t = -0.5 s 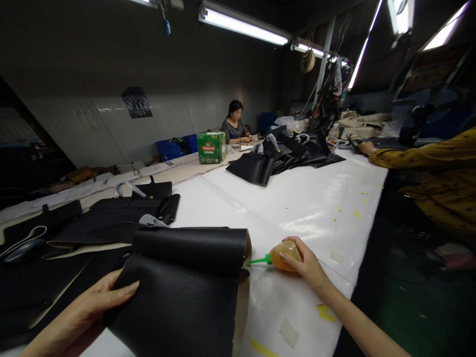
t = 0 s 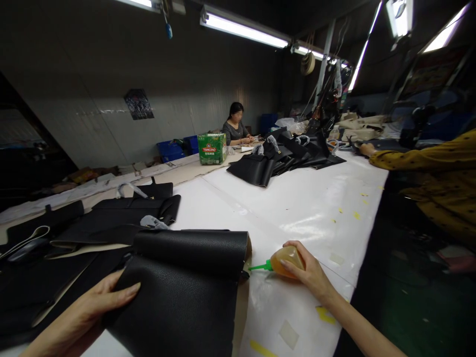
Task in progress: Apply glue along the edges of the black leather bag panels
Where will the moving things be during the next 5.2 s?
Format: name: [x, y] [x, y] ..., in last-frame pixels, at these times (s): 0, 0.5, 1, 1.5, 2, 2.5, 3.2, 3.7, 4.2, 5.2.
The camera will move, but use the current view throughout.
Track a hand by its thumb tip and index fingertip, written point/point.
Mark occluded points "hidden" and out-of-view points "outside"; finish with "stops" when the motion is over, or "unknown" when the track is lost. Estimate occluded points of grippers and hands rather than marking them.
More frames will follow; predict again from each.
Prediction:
glue squeeze bottle with green nozzle: [285, 262] [284, 263] [289, 270] [288, 277] [290, 287] [289, 283] [289, 293] [287, 296] [288, 279] [290, 313]
black leather bag with wrapped handle: [184, 286] [185, 288] [184, 292] [183, 294] [182, 301] [180, 308] [180, 315] [178, 324] [174, 323] hidden
right hand: [284, 259]/[286, 249] [282, 258]/[284, 249] [288, 265]/[291, 258] [287, 272]/[291, 264] [288, 280]/[291, 269] [289, 282]/[292, 268] [286, 288]/[287, 272] [286, 297]/[287, 280] [286, 280]/[290, 265] [286, 315]/[290, 296]

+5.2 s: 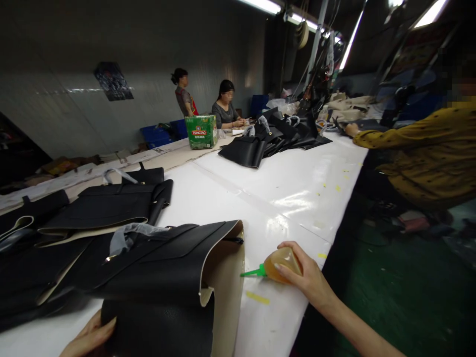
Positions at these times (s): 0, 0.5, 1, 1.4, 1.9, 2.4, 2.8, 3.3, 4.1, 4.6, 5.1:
glue squeeze bottle with green nozzle: [280, 266] [280, 284] [282, 280] [281, 284] [281, 273] [280, 283] [280, 319] [276, 346] [274, 341] outside [279, 356]
black leather bag with wrapped handle: hidden hidden [175, 292] [175, 294] [174, 297] [174, 302] [174, 310] [174, 312] [173, 318] [172, 322] [174, 326]
right hand: [277, 267]/[280, 254] [277, 279]/[279, 265] [278, 283]/[281, 266] [278, 288]/[280, 270] [277, 272]/[281, 257] [276, 286]/[280, 268] [278, 317]/[276, 294] [274, 346]/[271, 317] [273, 349]/[273, 318] outside/[273, 328] outside/[276, 324]

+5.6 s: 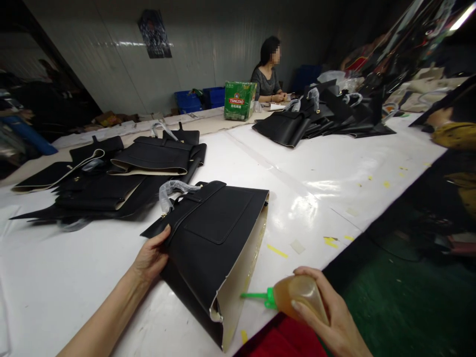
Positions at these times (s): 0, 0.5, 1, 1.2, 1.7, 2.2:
glue squeeze bottle with green nozzle: [296, 297] [297, 300] [289, 315] [286, 323] [288, 306] [299, 277]
right hand: [298, 298]/[298, 276] [296, 305]/[299, 283] [292, 315]/[292, 292] [289, 321]/[287, 294] [292, 302]/[290, 281] [298, 280]/[301, 264]

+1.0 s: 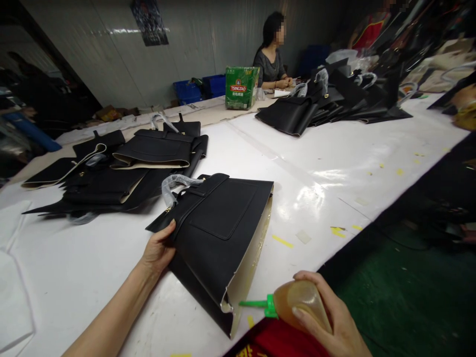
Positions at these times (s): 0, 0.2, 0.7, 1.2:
glue squeeze bottle with green nozzle: [297, 303] [293, 312] [295, 295] [307, 267]
right hand: [300, 304]/[299, 281] [297, 310]/[294, 284] [300, 292]/[297, 270] [305, 270]/[309, 254]

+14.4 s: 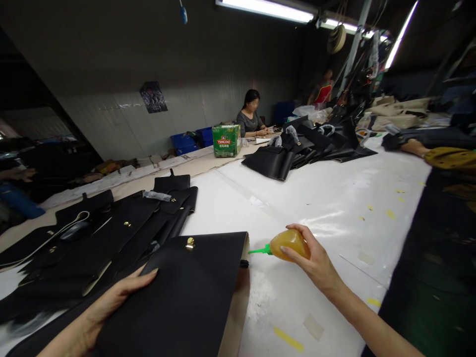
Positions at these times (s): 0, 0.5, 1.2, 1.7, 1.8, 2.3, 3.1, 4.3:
glue squeeze bottle with green nozzle: [287, 245] [283, 243] [281, 237] [281, 243] [282, 247] [284, 251] [285, 260] [285, 263]
black leather bag with gold clasp: [182, 297] [181, 299] [181, 301] [180, 304] stops
left hand: [166, 276]/[163, 263] [166, 276]/[157, 264] [160, 278]/[156, 263] [159, 279]/[154, 266] [160, 279]/[155, 267] [159, 280]/[154, 267] [156, 283]/[153, 267] [161, 283]/[160, 263]
right hand: [285, 244]/[289, 229] [282, 245]/[285, 229] [280, 237]/[282, 225] [281, 240]/[282, 228] [281, 242]/[281, 231] [283, 245]/[284, 235] [288, 258]/[287, 241] [287, 264]/[289, 245]

